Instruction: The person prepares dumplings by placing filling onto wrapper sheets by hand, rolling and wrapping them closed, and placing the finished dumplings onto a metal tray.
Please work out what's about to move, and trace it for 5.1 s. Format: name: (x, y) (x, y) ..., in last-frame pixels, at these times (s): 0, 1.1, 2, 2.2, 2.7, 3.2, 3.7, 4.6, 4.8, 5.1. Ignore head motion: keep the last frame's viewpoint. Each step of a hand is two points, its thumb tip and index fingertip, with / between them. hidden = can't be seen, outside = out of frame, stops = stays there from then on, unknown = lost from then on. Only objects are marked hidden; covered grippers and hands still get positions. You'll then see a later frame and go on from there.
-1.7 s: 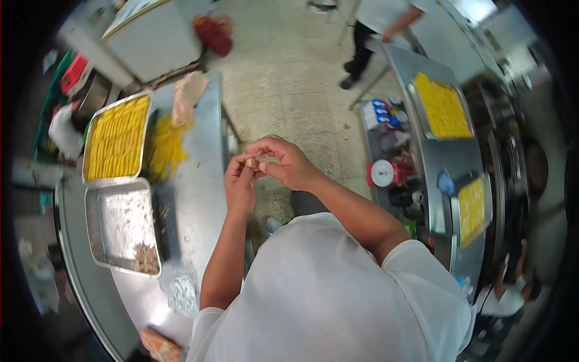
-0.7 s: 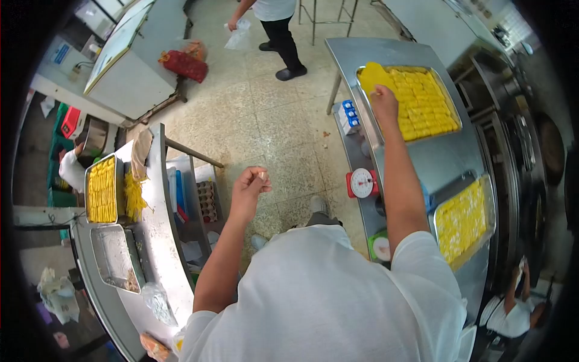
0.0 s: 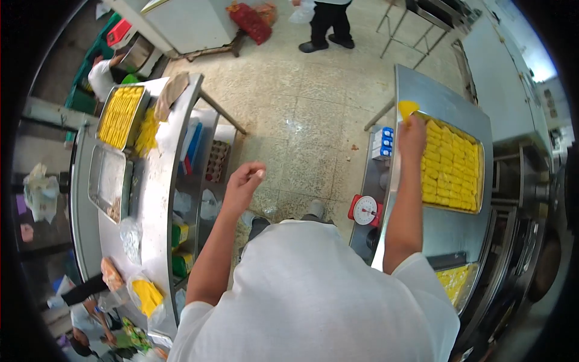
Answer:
stack of yellow wrapper sheets: (408, 110) (128, 294) (135, 276) (140, 274) (142, 274) (143, 278) (141, 274) stops
single yellow dumpling wrapper: hidden hidden hidden hidden hidden (139, 280) (110, 291) (145, 204) (147, 207) (145, 209)
left hand: (261, 174)/(263, 167) (125, 300)/(121, 301) (137, 274)/(136, 277) (149, 263)/(148, 265) (151, 269)/(149, 271) (136, 288)/(138, 286) (109, 297)/(108, 290) (144, 208)/(141, 208) (153, 205)/(148, 203) (153, 204)/(147, 205)
right hand: (404, 121)/(406, 121) (126, 283)/(127, 281) (141, 244)/(142, 243) (139, 242)/(140, 243) (137, 250)/(139, 249) (150, 274)/(146, 274) (123, 267)/(115, 262) (154, 189)/(155, 187) (149, 179)/(149, 176) (113, 199)/(112, 198)

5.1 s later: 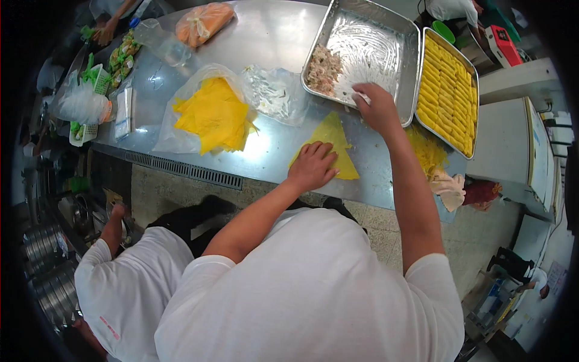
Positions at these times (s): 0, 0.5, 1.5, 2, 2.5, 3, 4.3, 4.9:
portion of minced meat filling: hidden hidden (319, 160) (322, 159) (328, 161) (328, 172) (327, 168) (328, 173)
left hand: (335, 171)/(335, 156) (335, 171)/(334, 155) (314, 159)/(316, 152) (315, 161)/(319, 152) (323, 168)/(325, 156) (325, 176)/(330, 163) (325, 172)/(327, 157) (327, 177)/(330, 166)
right hand: (354, 96)/(355, 88) (317, 100)/(312, 81) (321, 165)/(319, 151) (329, 164)/(328, 155) (336, 165)/(334, 157) (367, 115)/(366, 109) (336, 172)/(335, 167) (342, 175)/(342, 169)

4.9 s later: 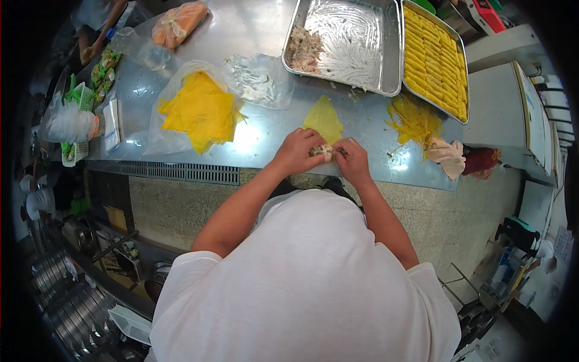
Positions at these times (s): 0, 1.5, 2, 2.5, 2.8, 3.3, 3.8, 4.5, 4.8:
left hand: (321, 156)/(322, 144) (312, 147)/(310, 135) (315, 147)/(317, 140) (319, 152)/(317, 140) (323, 157)/(320, 143) (328, 136)/(329, 124) (318, 136)/(326, 122) (314, 149)/(316, 137) (317, 145)/(319, 136)
right hand: (337, 152)/(335, 146) (374, 90)/(370, 86) (333, 151)/(329, 149) (346, 157)/(350, 150) (348, 156)/(352, 153) (324, 151)/(324, 146) (325, 154)/(325, 147) (325, 150)/(327, 144) (326, 144)/(326, 137)

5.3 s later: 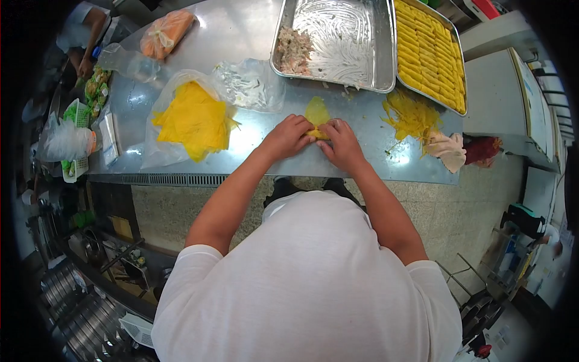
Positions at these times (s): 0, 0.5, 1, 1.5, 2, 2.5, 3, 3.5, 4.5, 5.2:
single yellow dumpling wrapper: (317, 125) (316, 117) (315, 112) (304, 132) (299, 138) (298, 138) (299, 137) (301, 139) (310, 122) (380, 120)
left hand: (312, 140)/(312, 129) (313, 127)/(312, 119) (312, 119)/(312, 108) (298, 142)/(298, 133) (295, 148)/(294, 134) (293, 145)/(290, 132) (292, 143)/(290, 133) (295, 160)/(300, 150) (302, 121)/(305, 113) (359, 110)/(357, 97)
right hand: (322, 140)/(320, 131) (320, 129)/(316, 120) (322, 118)/(319, 108) (309, 126)/(305, 114) (272, 102)/(264, 95) (317, 125)/(302, 117) (322, 134)/(306, 125) (317, 135)/(303, 128) (314, 131)/(312, 113) (388, 125)/(376, 116)

